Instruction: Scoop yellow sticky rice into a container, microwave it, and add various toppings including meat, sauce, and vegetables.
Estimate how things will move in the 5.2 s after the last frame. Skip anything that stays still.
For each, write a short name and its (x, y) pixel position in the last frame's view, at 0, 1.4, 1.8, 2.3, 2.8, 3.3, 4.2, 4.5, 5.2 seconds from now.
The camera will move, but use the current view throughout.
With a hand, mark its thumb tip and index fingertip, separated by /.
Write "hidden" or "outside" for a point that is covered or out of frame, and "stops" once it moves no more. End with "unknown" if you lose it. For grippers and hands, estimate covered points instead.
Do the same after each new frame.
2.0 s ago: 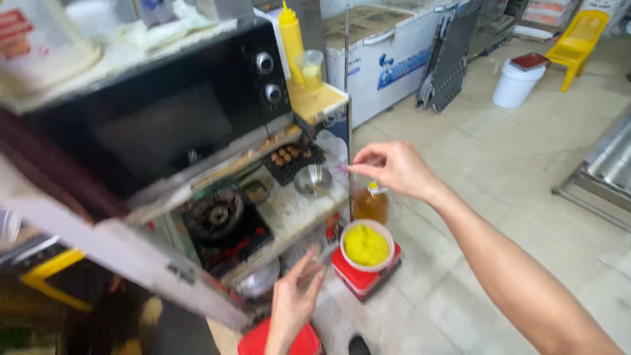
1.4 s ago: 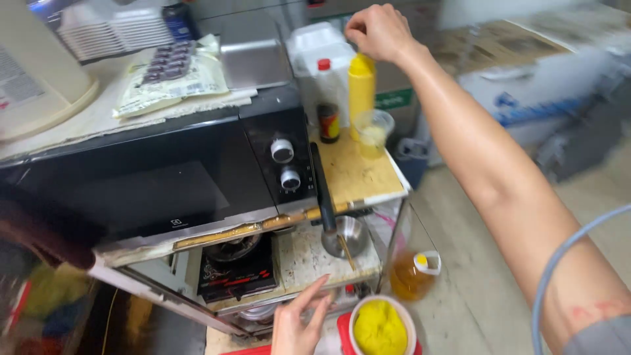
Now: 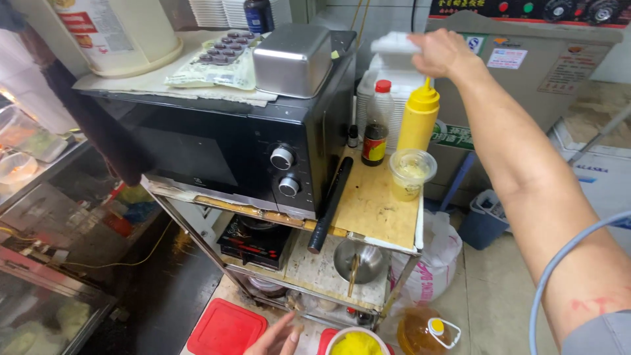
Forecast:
white foam clamshell container: (396, 44) outside outside outside outside outside outside outside outside
pink basin of yellow sticky rice: (356, 346) (356, 346) outside (284, 351) (247, 353) stops
red cooler lid: (327, 342) (327, 342) (327, 342) (327, 342) outside outside (312, 320) (330, 339) (290, 313)
right hand: (420, 60)/(412, 42) outside outside (305, 337)/(304, 340) outside outside (336, 335)/(342, 325) (342, 341)/(356, 331) (288, 314)/(292, 297)

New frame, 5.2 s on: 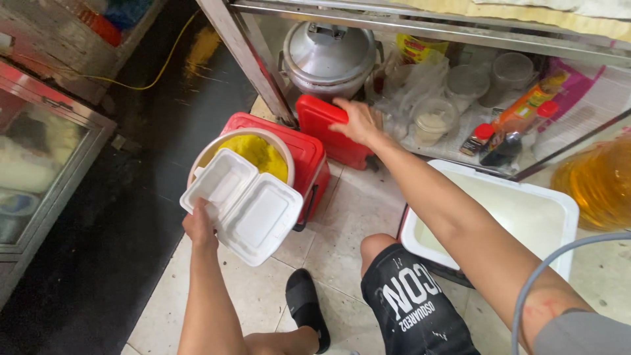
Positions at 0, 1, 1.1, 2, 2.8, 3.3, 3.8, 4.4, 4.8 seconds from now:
white foam clamshell container: (242, 205) (231, 202) (233, 203) (242, 200) (233, 194) (227, 192) (192, 200) (236, 199) (232, 187)
red cooler lid: (335, 131) (306, 120) (306, 120) (294, 126) (493, 191) (504, 225) (471, 211) (495, 223) (509, 211)
white plastic rice paddle: hidden hidden hidden (365, 122) (584, 289) (572, 345) (517, 295) (532, 306) (543, 315)
left hand: (203, 201)/(205, 202) (194, 200)/(197, 201) (196, 203)/(199, 203) (199, 202)/(206, 205) (203, 196)/(205, 198) (196, 194)/(198, 191) (162, 200)/(172, 216) (205, 199)/(206, 220) (202, 188)/(203, 188)
right hand: (332, 127)/(337, 98) (446, 241)/(431, 216) (446, 243)/(436, 221) (317, 140)/(334, 122) (608, 234)/(596, 236) (593, 284)/(575, 296) (509, 210)/(495, 217) (516, 215)/(503, 218) (590, 278)/(570, 281)

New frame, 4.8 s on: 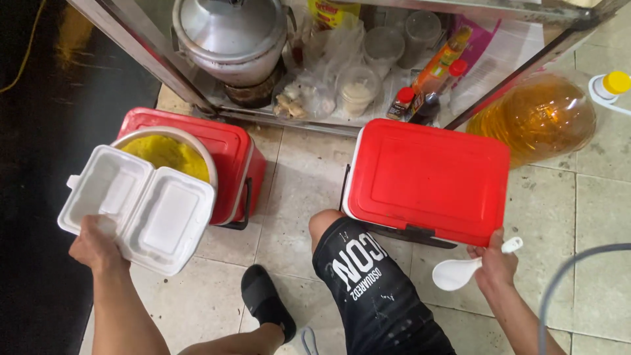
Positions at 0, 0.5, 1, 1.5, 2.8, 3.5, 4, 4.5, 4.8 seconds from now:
white foam clamshell container: (137, 208) (96, 216) (132, 185) (402, 195) (375, 297) (368, 278) (372, 273) (369, 269) (363, 266)
pink basin of yellow sticky rice: (162, 166) (161, 185) (213, 170) (422, 170) (440, 182) stops
red cooler lid: (429, 182) (403, 191) stops
white plastic rice paddle: (467, 268) (350, 203) (299, 196) (493, 243) (450, 176) (427, 185) (434, 193) (436, 198) (438, 201)
left hand: (93, 217)/(97, 216) (63, 233)/(70, 214) (102, 195)/(121, 172) (354, 167)/(362, 161) (374, 232)/(378, 229) (374, 220)/(378, 215) (374, 217)/(380, 222) (367, 215)/(373, 217) (362, 213)/(368, 217)
right hand: (499, 229)/(484, 234) (318, 176)/(321, 183) (260, 168)/(252, 153) (470, 199)/(468, 191) (464, 178)/(480, 184) (424, 185)/(420, 183) (436, 193)/(438, 197) (430, 211)/(420, 207) (448, 212)/(440, 212)

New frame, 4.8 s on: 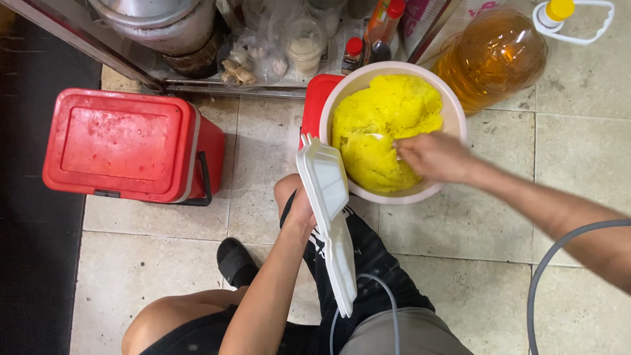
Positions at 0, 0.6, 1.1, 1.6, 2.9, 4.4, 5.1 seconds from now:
white foam clamshell container: (328, 221) (347, 216) (315, 185) (371, 146) (408, 148) (404, 189) (421, 191)
white foam clamshell container: hidden hidden hidden hidden (364, 88) (361, 100) (373, 98)
white plastic rice paddle: (396, 148) (404, 140) (411, 133) (470, 100) (476, 70) (379, 96) (379, 88)
left hand: (323, 169)/(330, 172) (330, 164)/(337, 159) (279, 143)/(268, 145) (325, 110)/(315, 121) (351, 105)/(364, 90) (390, 175)/(379, 138) (411, 182)/(349, 115)
right hand: (406, 157)/(400, 159) (392, 166)/(400, 176) (420, 139)/(411, 145) (472, 114)/(461, 121) (483, 118)/(488, 74) (397, 139)/(402, 110) (394, 126)/(404, 102)

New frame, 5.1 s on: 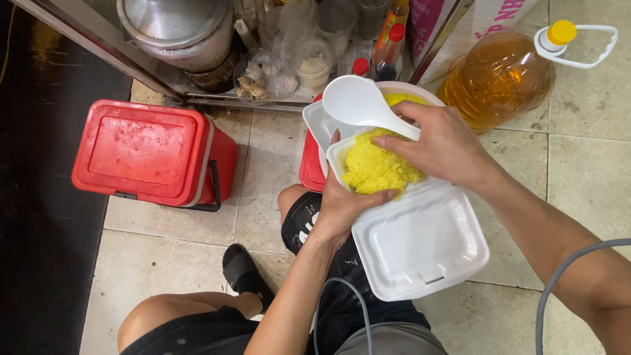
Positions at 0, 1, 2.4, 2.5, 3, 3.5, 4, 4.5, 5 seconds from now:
white foam clamshell container: (404, 205) (284, 236) (209, 239) (245, 238) (309, 238) (303, 236) (307, 204) (312, 198) (319, 177)
white foam clamshell container: (323, 120) (370, 163) (132, 164) stops
white plastic rice paddle: (365, 108) (414, 142) (358, 144) (367, 145) (349, 142) (353, 163) (332, 145) (305, 144) (475, 100)
left hand: (393, 196)/(340, 133) (214, 194)/(246, 183) (114, 203)/(156, 185) (159, 195)/(192, 184) (283, 192)/(291, 188) (275, 191)/(285, 187) (256, 176)/(271, 167) (249, 177)/(271, 162) (220, 165)/(266, 140)
right hand: (378, 144)/(389, 121) (413, 163)/(427, 153) (376, 144)/(374, 136) (386, 152)/(384, 147) (380, 155)/(372, 149) (365, 169)/(364, 169) (361, 164)/(353, 143) (354, 180)/(326, 148) (419, 155)/(411, 140)

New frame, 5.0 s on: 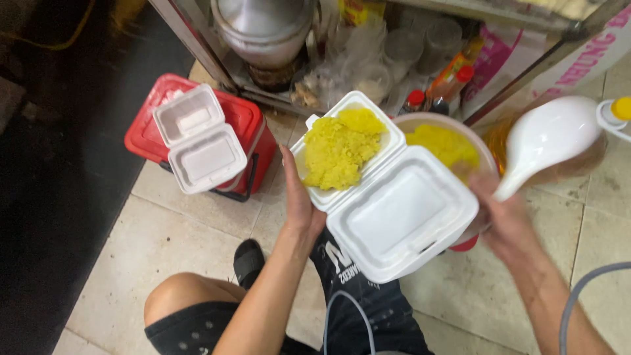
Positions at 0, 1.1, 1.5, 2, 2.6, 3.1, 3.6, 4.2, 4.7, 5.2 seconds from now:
white foam clamshell container: (373, 182) (402, 170) (390, 168) (389, 173) (386, 166) outside hidden hidden hidden hidden
white foam clamshell container: (199, 138) (199, 138) (199, 138) (199, 138) (199, 138) (199, 138) (166, 126) (347, 232) (357, 237) (362, 234)
white plastic rice paddle: (540, 143) (470, 126) (465, 117) (430, 125) (425, 113) hidden hidden (424, 139) (399, 141) (402, 154)
left hand: (285, 149)/(328, 136) (381, 157)/(386, 156) (342, 144)/(369, 145) (364, 163)/(381, 154) (309, 133)/(356, 122) (162, 153)/(161, 164) (138, 128)/(131, 126) (342, 186)/(348, 182) (354, 191)/(367, 166) (355, 189)/(364, 174)
right hand: (472, 183)/(463, 168) (437, 168)/(418, 154) (421, 162)/(416, 141) (386, 168)/(397, 127) (400, 160)/(389, 141) outside (446, 8)/(447, 26) (441, 134)/(448, 137) (410, 130)/(419, 135) (407, 156)/(413, 172)

